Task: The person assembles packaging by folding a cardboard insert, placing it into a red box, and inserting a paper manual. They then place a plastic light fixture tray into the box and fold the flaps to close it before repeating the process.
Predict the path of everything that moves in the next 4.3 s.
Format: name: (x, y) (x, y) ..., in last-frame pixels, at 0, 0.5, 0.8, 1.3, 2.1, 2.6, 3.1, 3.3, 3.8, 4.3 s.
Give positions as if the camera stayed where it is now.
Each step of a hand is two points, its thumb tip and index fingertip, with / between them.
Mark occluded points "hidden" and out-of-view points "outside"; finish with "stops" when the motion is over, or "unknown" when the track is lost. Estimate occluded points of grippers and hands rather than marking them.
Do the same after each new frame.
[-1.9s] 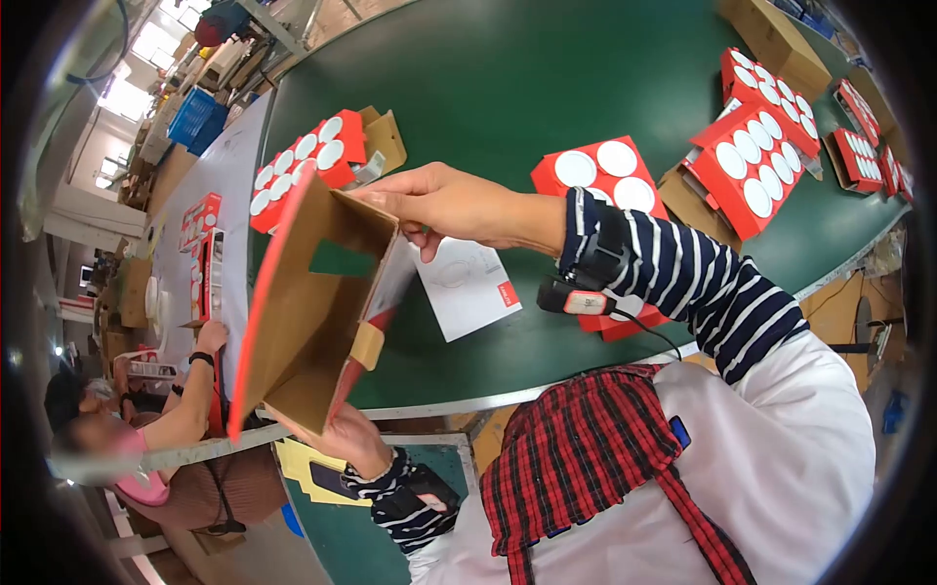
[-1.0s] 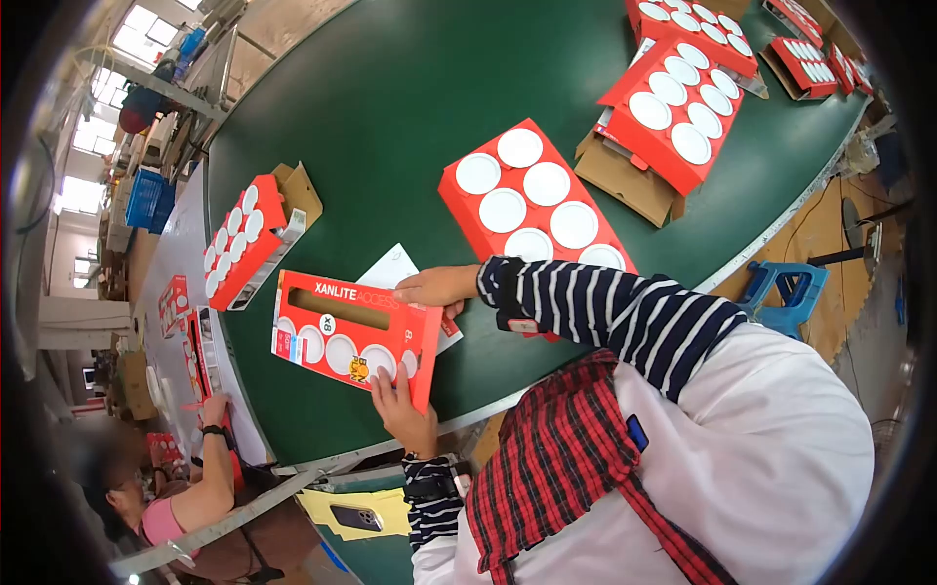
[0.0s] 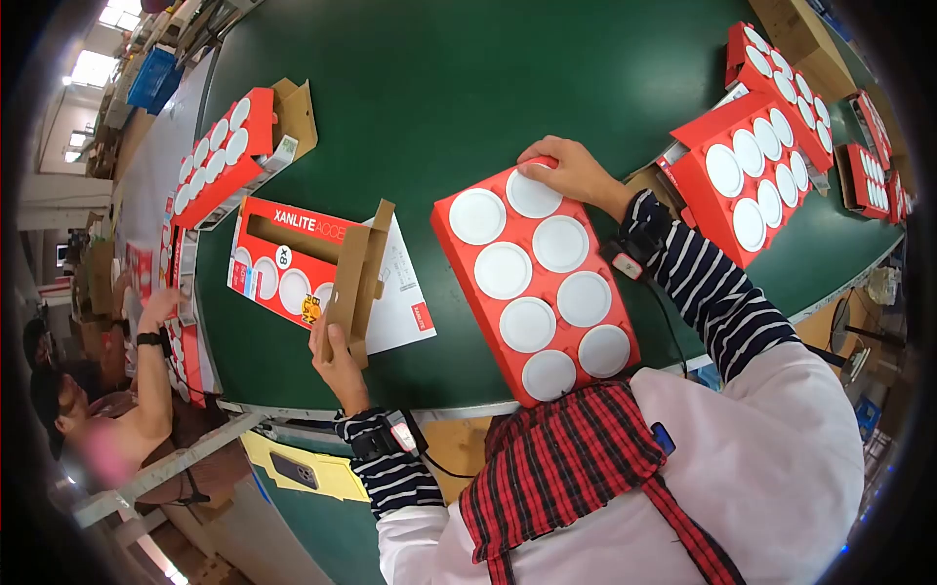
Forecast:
red Xanlite box: (307, 273) (311, 248) (304, 249) (311, 228) (363, 226) (472, 271) (588, 275) (581, 266) (536, 283) (304, 278)
red tray of eight white lights: (537, 282) (500, 295) (488, 294) (470, 305) (516, 308) (516, 308) (611, 285) (599, 259) (506, 278) (276, 250)
left hand: (330, 324)/(323, 315) (338, 298)/(338, 289) (323, 303)/(322, 295) (346, 287)/(342, 277) (424, 314)/(417, 305) (545, 376)/(533, 360) (591, 415)/(588, 389) (578, 399)/(561, 358) (391, 356)/(359, 321) (178, 355)/(165, 351)
right hand: (526, 170)/(525, 161) (463, 184)/(462, 178) (431, 196)/(434, 190) (415, 212)/(410, 183) (473, 209)/(455, 186) (608, 270)/(580, 256) (684, 373)/(670, 345) (674, 366)/(661, 340) (724, 172)/(695, 197) (553, 269)/(574, 228)

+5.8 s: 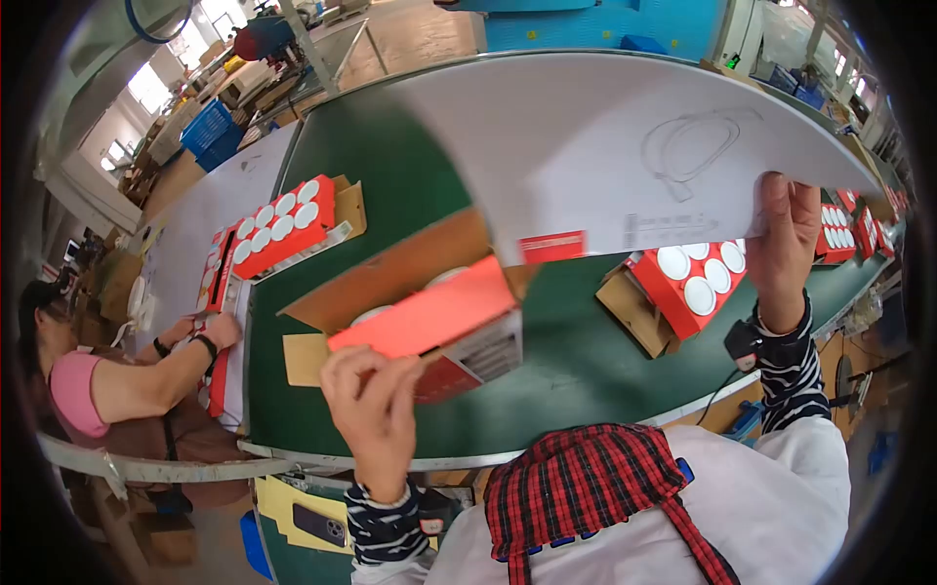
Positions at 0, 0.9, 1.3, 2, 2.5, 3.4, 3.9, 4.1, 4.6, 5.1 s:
red Xanlite box: (425, 325) (394, 321) (428, 335) (429, 332) (455, 337) (455, 349) (458, 338) (458, 335) (455, 330) (457, 341)
red tray of eight white lights: (425, 314) (387, 341) (408, 340) (425, 329) (448, 325) hidden hidden hidden hidden hidden
white paper manual: (630, 154) (412, 397) (398, 379) hidden hidden hidden hidden hidden hidden hidden
left hand: (411, 372)/(408, 362) (391, 388)/(356, 365) (380, 382)/(346, 351) (345, 361)/(317, 339) (368, 365)/(339, 333) (408, 400)/(399, 372) (438, 385)/(423, 367) (451, 380)/(444, 366) (476, 382)/(472, 375) (475, 381)/(474, 371)
right hand: (768, 188)/(764, 147) (565, 228)/(496, 251) (481, 347)/(462, 338) (561, 324)/(531, 300) (509, 278)/(491, 248) (542, 336)/(506, 326) (526, 367)/(490, 340) (512, 384)/(518, 355) (503, 354)/(514, 322) (506, 346)/(497, 313)

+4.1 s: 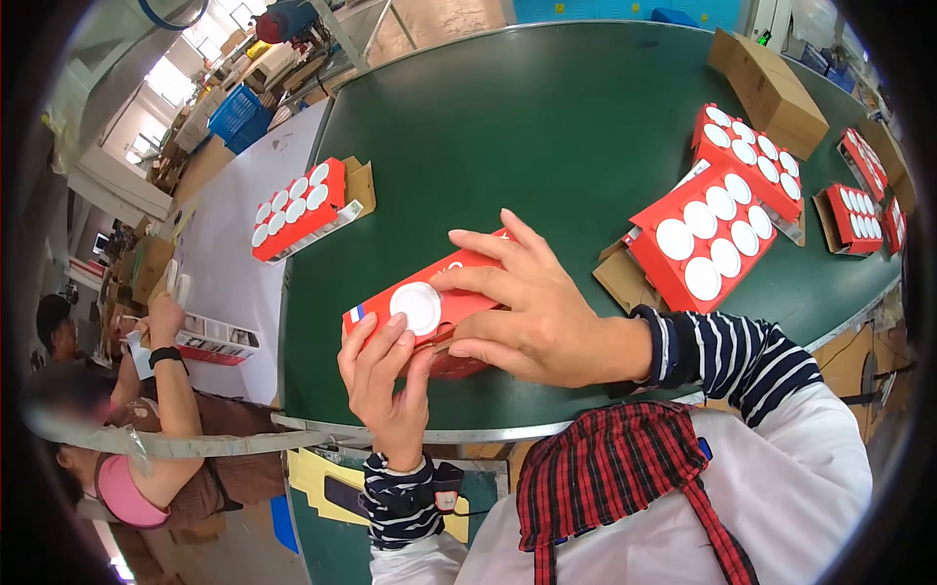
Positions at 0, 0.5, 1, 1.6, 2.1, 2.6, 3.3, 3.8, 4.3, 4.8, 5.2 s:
red Xanlite box: (436, 310) (434, 306) (435, 315) (426, 330) (428, 189) (430, 145) stops
red Xanlite box: (637, 271) (637, 271) (637, 271) (637, 271) (637, 271) (637, 271) (635, 256) (564, 260) (564, 260) (596, 255) (622, 242)
red tray of eight white lights: (706, 237) (706, 237) (706, 237) (706, 237) (706, 237) (706, 237) (643, 255) (670, 254) (769, 292) (770, 283) (770, 283)
left hand: (425, 353)/(412, 339) (448, 356)/(438, 349) (445, 355)/(440, 346) (436, 361)/(395, 317) (416, 224)/(405, 177) (556, 216)/(551, 220) (556, 288)/(552, 286) (618, 333)/(579, 297) (735, 342)/(722, 292) (512, 279)/(504, 281) (584, 280)/(553, 258)
right hand: (467, 360)/(477, 333) (463, 330)/(471, 300) (465, 323)/(455, 291) (468, 349)/(448, 310) (646, 367)/(638, 356) (769, 282)/(766, 278) (711, 266)/(699, 258) (748, 269)/(734, 259) (818, 307)/(810, 301) (803, 278)/(802, 264) (685, 266)/(694, 238)

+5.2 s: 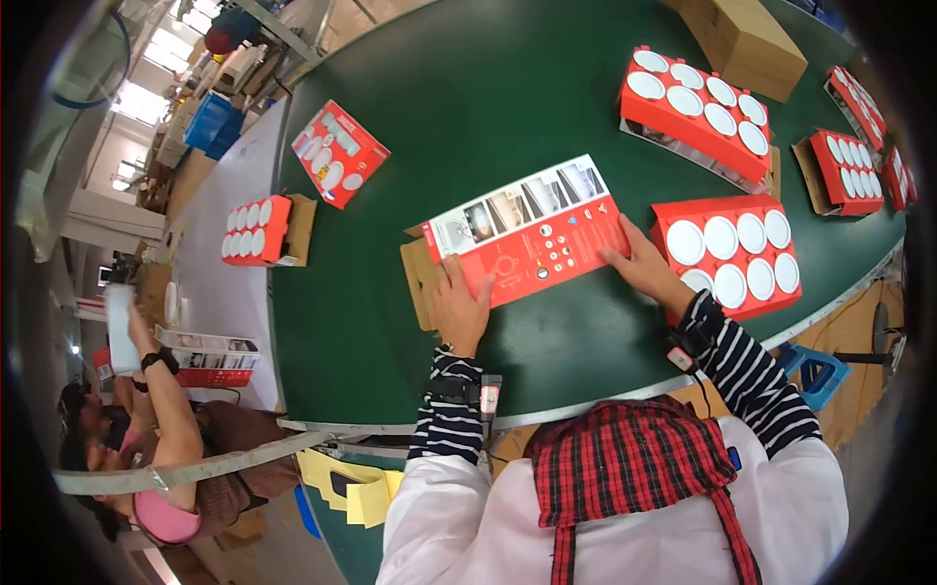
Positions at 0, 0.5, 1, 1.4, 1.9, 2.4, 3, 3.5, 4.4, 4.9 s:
red Xanlite box: (520, 234) (499, 205) (531, 273) (554, 269) (510, 248) (492, 235) (463, 224) (475, 231) stops
red tray of eight white lights: (729, 256) (729, 256) (729, 256) (729, 256) (729, 256) (729, 256) (729, 256) (733, 278) (706, 273) (690, 341)
white paper manual: hidden hidden (570, 267) (620, 334) (611, 296) (603, 305) (653, 330) stops
left hand: (484, 279)/(449, 259) (486, 324)/(440, 279) (493, 322)/(519, 296) (503, 354)/(476, 338) (528, 305)/(516, 302) (496, 292)/(485, 293) (450, 267)/(447, 274) (693, 366)/(660, 340) (615, 229)/(618, 235) (575, 302)/(580, 293)
right hand: (606, 252)/(622, 215) (656, 203)/(655, 127) (628, 335)/(601, 321) (616, 332)/(605, 318) (596, 350)/(590, 321) (622, 318)/(629, 307) (753, 298)/(748, 293) (735, 219)/(727, 211) (724, 211)/(716, 231) (718, 267)/(705, 286)

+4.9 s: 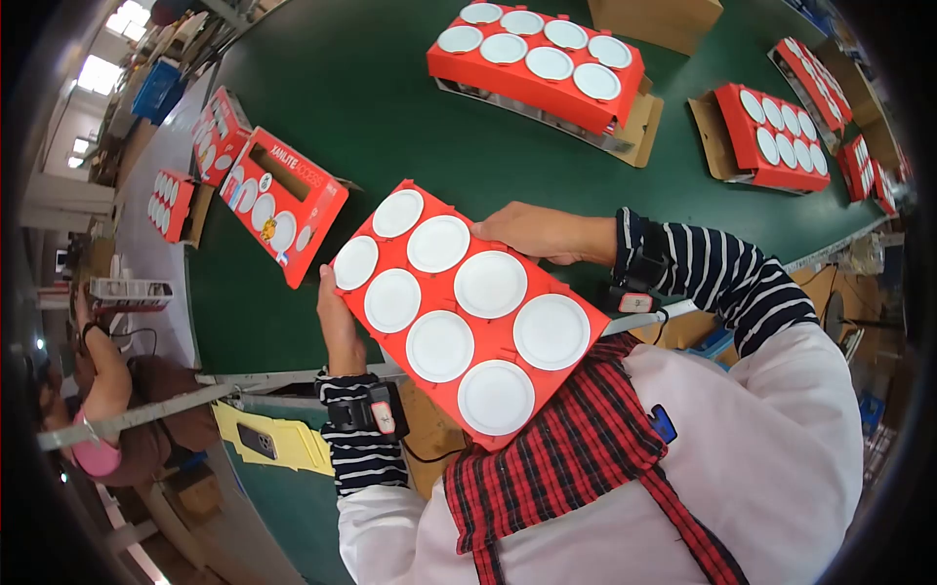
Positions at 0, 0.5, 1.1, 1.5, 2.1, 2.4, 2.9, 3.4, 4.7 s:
red Xanlite box: (284, 202) (284, 202) (278, 200) (273, 199) (294, 188) (305, 196) (313, 203) (315, 198) (308, 183)
red tray of eight white lights: (461, 310) (437, 331) (371, 312) (343, 295) (365, 287) (382, 294) (395, 291) (391, 296) (401, 259)
left hand: (322, 264)/(347, 255) (322, 299)/(347, 279) (288, 292)/(302, 273) (279, 291)/(287, 270) (302, 281)/(306, 267) (309, 285)/(328, 280) (310, 284)/(332, 276) (330, 291)/(342, 280) (305, 262)/(309, 251)
right hand: (471, 229)/(475, 250) (448, 249)/(440, 250) (337, 192)/(318, 186) (322, 194)/(324, 199) (361, 193)/(359, 193) (380, 197)/(365, 188) (404, 183)/(394, 183) (406, 191)/(407, 191) (398, 177)/(400, 180)

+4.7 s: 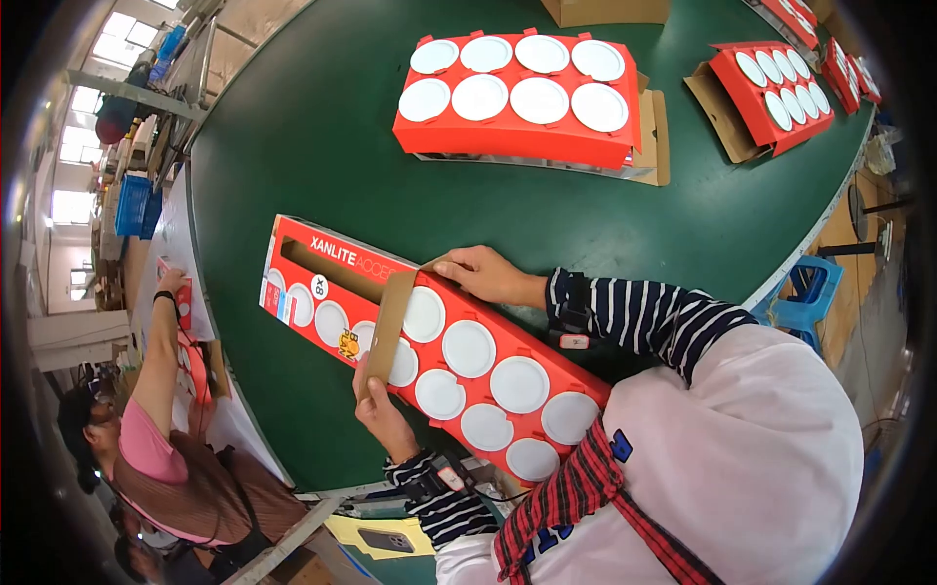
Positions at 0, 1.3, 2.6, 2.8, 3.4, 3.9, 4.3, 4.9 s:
red Xanlite box: (337, 297) (342, 300) (382, 289) (388, 287) (459, 309) (524, 335) (347, 347) (290, 273)
red tray of eight white lights: (483, 377) (493, 379) (459, 397) (459, 397) (459, 397) (577, 348) (375, 432) (251, 265)
white paper manual: (475, 429) (475, 429) (475, 429) (475, 429) (475, 429) (475, 429) (475, 429) (499, 429)
left hand: (369, 381)/(366, 365) (395, 378)/(397, 354) (423, 382)/(397, 371) (420, 385)/(400, 378) (491, 429)/(487, 422) (559, 478)/(553, 466) (253, 446)/(264, 428) (191, 356)/(199, 308)
right hand: (436, 273)/(434, 270) (441, 263)/(449, 258) (482, 277)/(465, 275) (491, 278)/(477, 277) (576, 302)/(567, 303) (665, 359)/(655, 355) (509, 267)/(513, 237) (494, 388)/(454, 359)

